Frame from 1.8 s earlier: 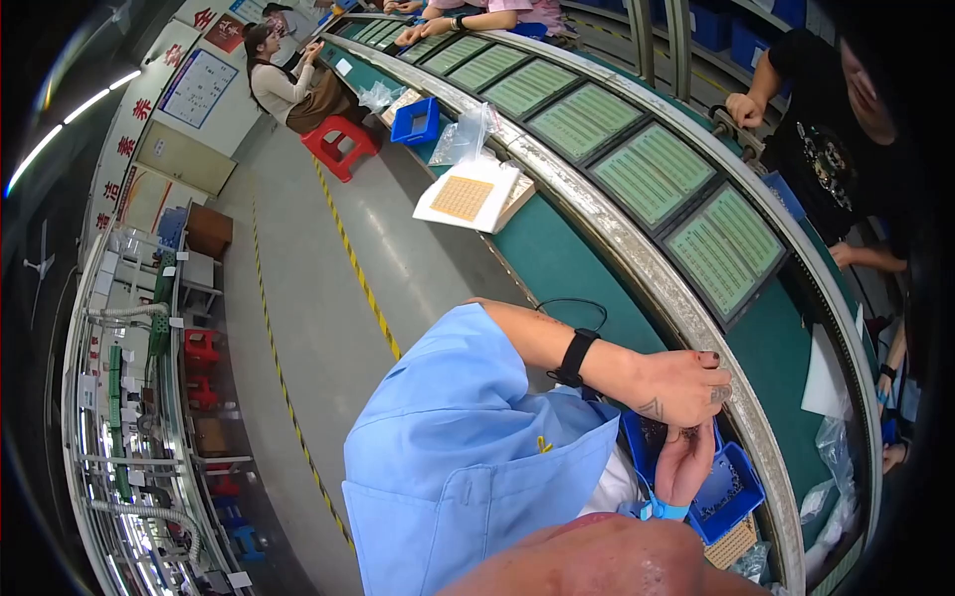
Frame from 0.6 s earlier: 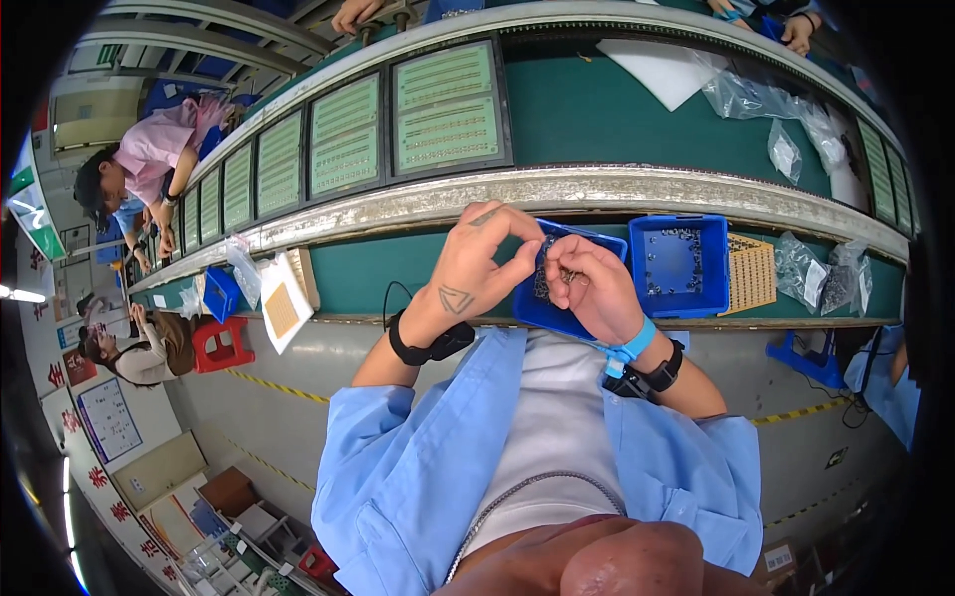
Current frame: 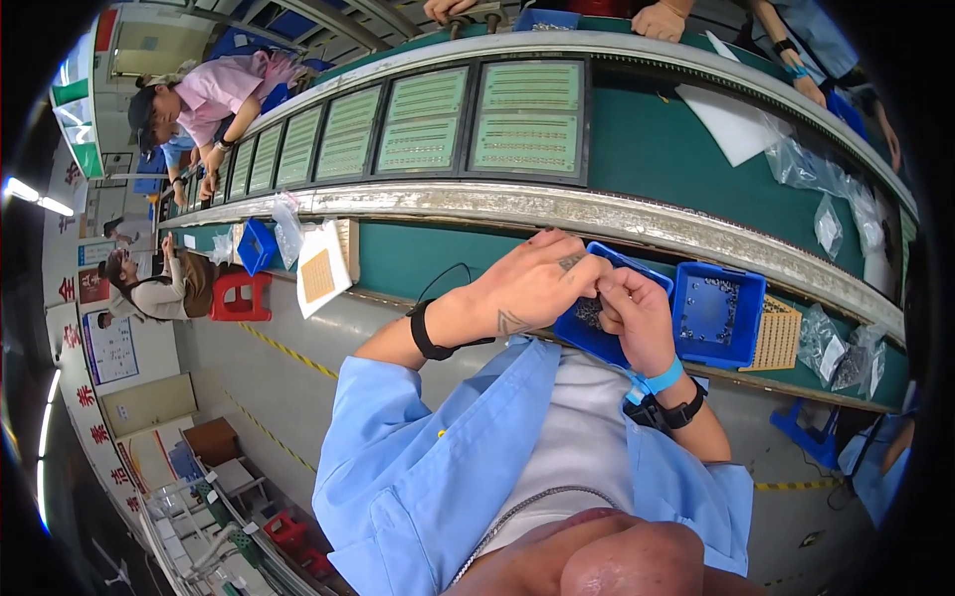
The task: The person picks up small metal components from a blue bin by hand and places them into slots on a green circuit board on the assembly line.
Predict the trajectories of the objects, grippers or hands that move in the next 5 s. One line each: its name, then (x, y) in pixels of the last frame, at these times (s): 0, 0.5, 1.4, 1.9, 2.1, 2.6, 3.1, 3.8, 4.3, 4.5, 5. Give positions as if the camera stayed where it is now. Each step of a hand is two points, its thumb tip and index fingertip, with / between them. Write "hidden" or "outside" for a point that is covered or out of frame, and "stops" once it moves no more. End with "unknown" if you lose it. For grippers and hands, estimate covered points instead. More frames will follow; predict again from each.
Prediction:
handful of small metal components: (621, 302) (597, 314) (605, 326) (608, 327) (608, 324) (612, 299) (618, 303) (617, 317) (618, 317) (616, 317) (620, 326)
left hand: (589, 294)/(596, 276) (556, 300)/(571, 287) (498, 138)/(495, 135) (502, 138)/(500, 135) (498, 137)/(498, 134) (584, 296)/(589, 289) (591, 309)/(597, 302) (601, 281)/(602, 271) (595, 294)/(600, 284) (590, 296)/(597, 286) (533, 165)/(531, 161)
right hand: (602, 283)/(597, 293) (591, 281)/(578, 294) (602, 292)/(583, 306) (604, 291)/(583, 304) (606, 290)/(585, 302) (648, 263)/(592, 256) (653, 270)/(596, 258) (620, 283)/(600, 287) (608, 288)/(603, 296) (605, 290)/(602, 299) (610, 302)/(590, 294)

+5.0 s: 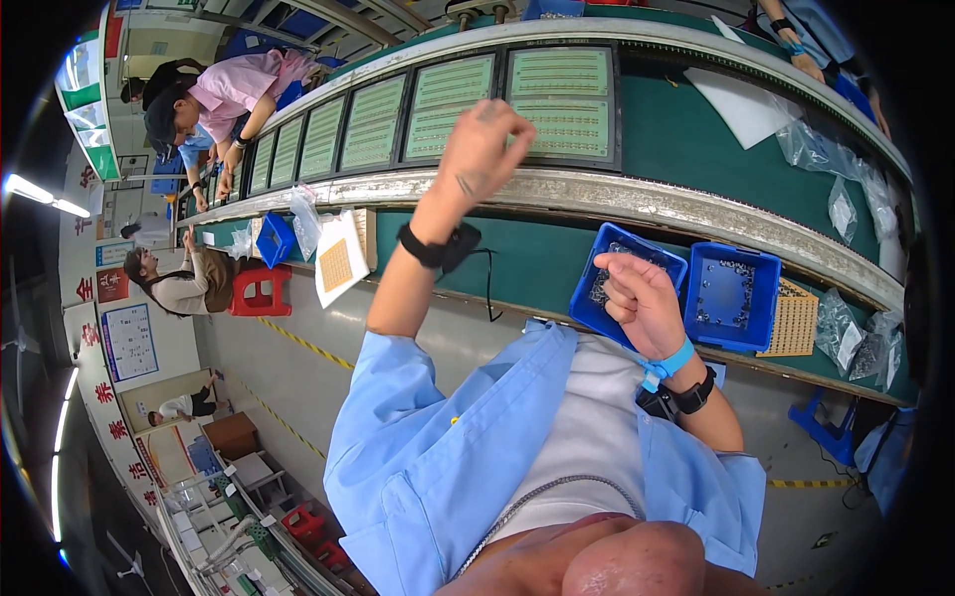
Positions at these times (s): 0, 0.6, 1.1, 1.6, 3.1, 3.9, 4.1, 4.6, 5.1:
handful of small metal components: (625, 294) (628, 289) (628, 290) (616, 262) (626, 278) (619, 287) (623, 292) stops
left hand: (529, 136)/(527, 132) (527, 117)/(523, 114) (530, 120)/(524, 116) (594, 274)/(597, 267) (607, 252)/(613, 241) (528, 149)/(527, 142) (522, 118)/(517, 116) (535, 117)/(529, 114) (540, 116)/(537, 111)
right hand: (614, 269)/(593, 262) (617, 266)/(595, 261) (620, 264)/(595, 264) (652, 225)/(589, 221) (620, 247)/(611, 258) (614, 254)/(593, 256) stops

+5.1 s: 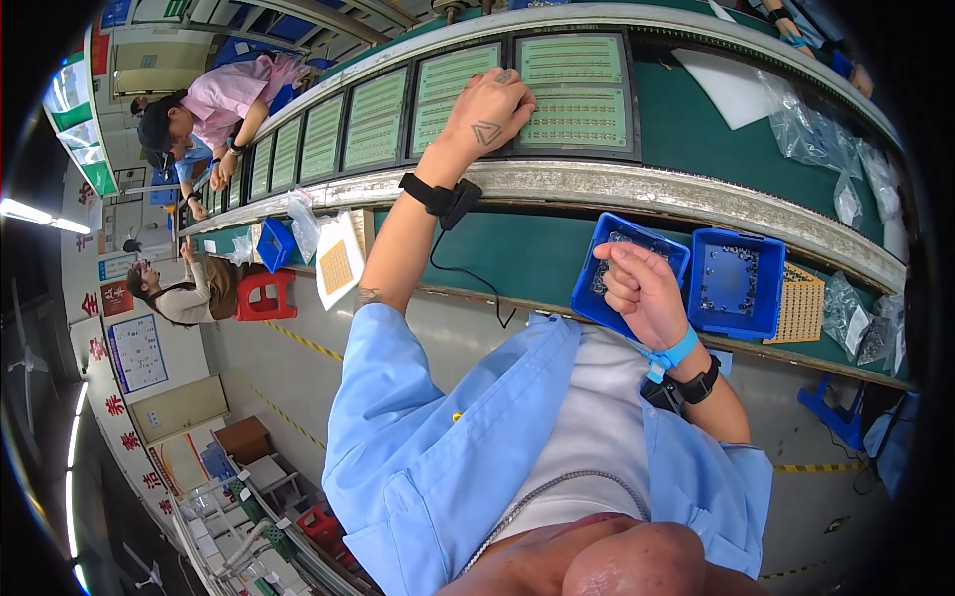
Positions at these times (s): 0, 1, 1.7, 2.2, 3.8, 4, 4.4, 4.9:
handful of small metal components: (627, 285) (633, 245) (630, 269) (626, 273) (639, 292) (643, 291) (649, 288) (626, 276)
left hand: (528, 107)/(524, 103) (620, 271)/(626, 262) (611, 237)/(611, 227) (601, 245)/(606, 236) (552, 112)/(550, 106) (558, 112)/(555, 107) (550, 112)/(553, 108) (503, 150)/(527, 140)
right hand: (616, 252)/(594, 253) (685, 216)/(613, 203) (626, 240)/(612, 244) (619, 238)/(613, 252) (631, 256)/(611, 265) unknown

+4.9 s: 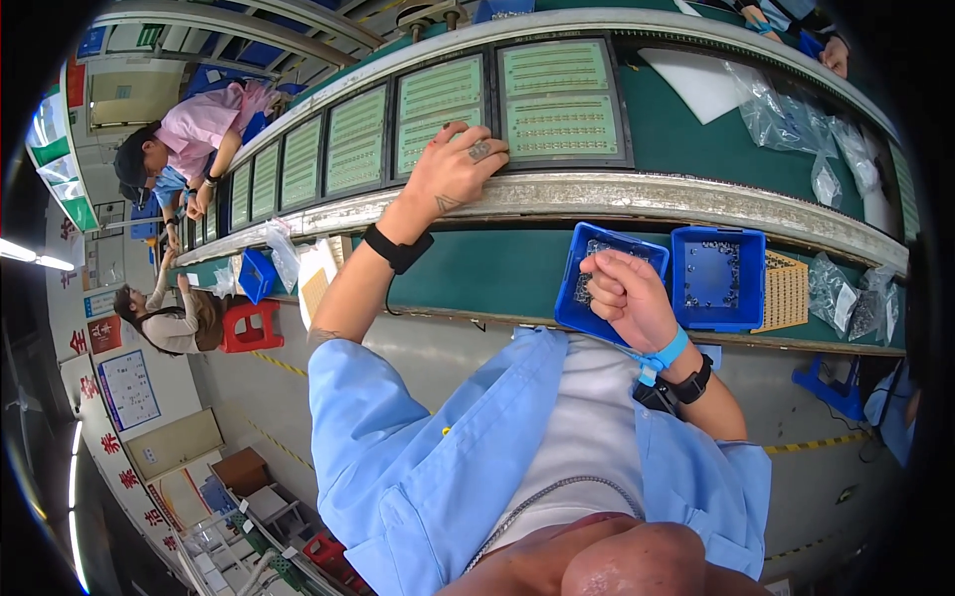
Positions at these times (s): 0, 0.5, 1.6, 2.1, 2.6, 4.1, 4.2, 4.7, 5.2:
handful of small metal components: (610, 289) (614, 270) (631, 264) (621, 279) (626, 287) (631, 260) (627, 257) (620, 263) (620, 267)
green circuit board in black tray: (560, 100) (516, 115) (529, 106) stops
green circuit board in black tray: (440, 115) (416, 129) stops
left hand: (478, 168)/(502, 156) (447, 170)/(466, 161) (622, 265)/(626, 256) (604, 247)/(606, 239) (573, 204)/(573, 199) (598, 232)/(603, 225) (605, 264)/(611, 254) (609, 276)/(614, 268) (602, 256)/(608, 247)
right hand: (602, 256)/(585, 268) (629, 239)/(586, 251) (654, 220)/(598, 226) (618, 247)/(609, 254) (613, 257)/(597, 253) (663, 221)/(605, 220) (665, 219)/(602, 215) (656, 229)/(592, 221) (628, 241)/(595, 235)

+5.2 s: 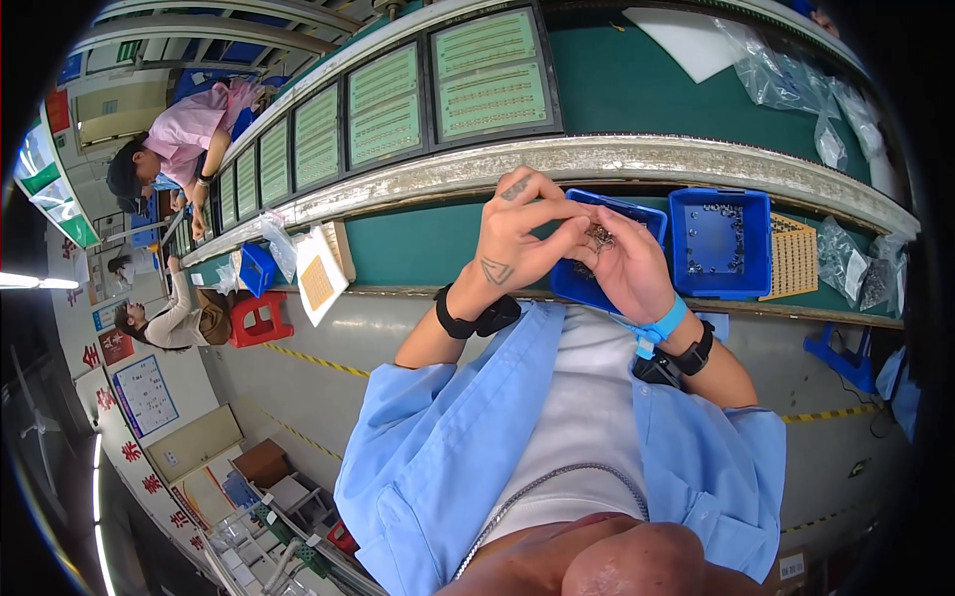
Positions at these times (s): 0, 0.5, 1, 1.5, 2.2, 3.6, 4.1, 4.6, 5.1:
handful of small metal components: (600, 237) (598, 256) (589, 255) (587, 253) (594, 268) (610, 243) (597, 220) (603, 229) (594, 250)
left hand: (577, 226)/(582, 215) (564, 226)/(567, 218) (558, 226)/(563, 220) (559, 238)/(567, 230) (515, 110)/(514, 103) (542, 91)/(540, 88) (587, 245)/(593, 233) (590, 234)/(596, 225) (570, 220)/(574, 212)
right hand: (606, 207)/(569, 203) (588, 217)/(572, 227) (579, 220)/(564, 223) (575, 216)/(561, 222) (584, 230)/(564, 230) (629, 208)/(577, 214) (649, 182)/(566, 181) (633, 190)/(570, 191) (587, 214)/(576, 227)

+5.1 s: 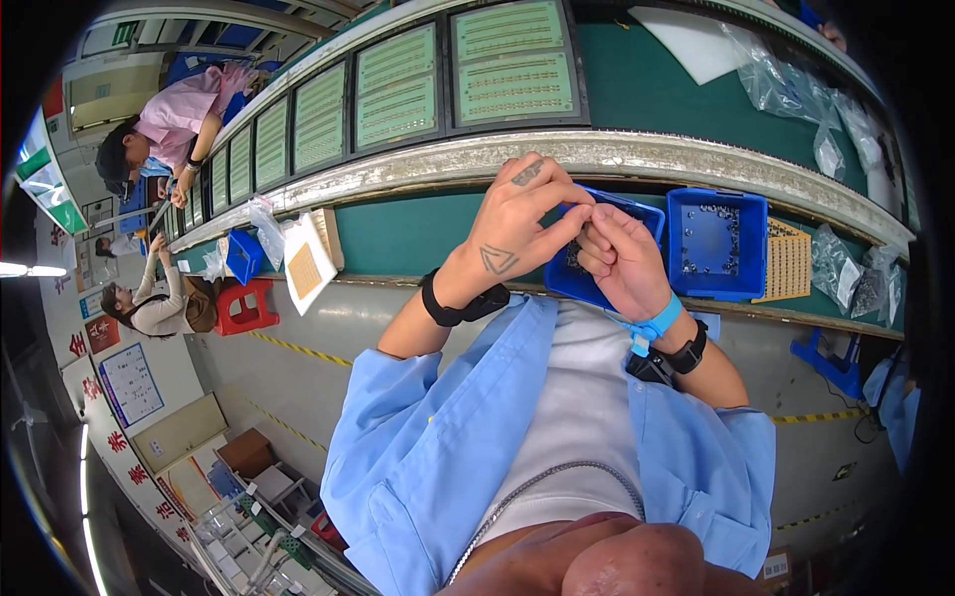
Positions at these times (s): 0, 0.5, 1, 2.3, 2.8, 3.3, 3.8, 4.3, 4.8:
handful of small metal components: (603, 246) (597, 251) (596, 247) (623, 259) (624, 261) (618, 256) (625, 242) (594, 210) (579, 257)
green circuit board in black tray: (513, 63) (513, 63) (513, 63) (513, 63) (513, 63) (539, 53) (495, 67) (455, 61) (455, 61)
green circuit board in black tray: (395, 86) (395, 86) (395, 86) (395, 86) (395, 86) (412, 76) (379, 95) (351, 94) (351, 94)
left hand: (580, 214)/(586, 205) (569, 223)/(573, 218) (564, 215)/(567, 210) (562, 55)/(556, 50) (563, 55)/(563, 49) (631, 141)/(624, 117) (581, 139)/(569, 123) (556, 220)/(571, 207) (556, 275)/(556, 267)
right hand: (597, 208)/(585, 221) (587, 218)/(574, 228) (586, 211)/(571, 220) (611, 225)/(585, 224) (612, 228)/(586, 229) (608, 223)/(579, 224) (648, 203)/(593, 211) (655, 173)/(564, 172) (649, 216)/(542, 209)

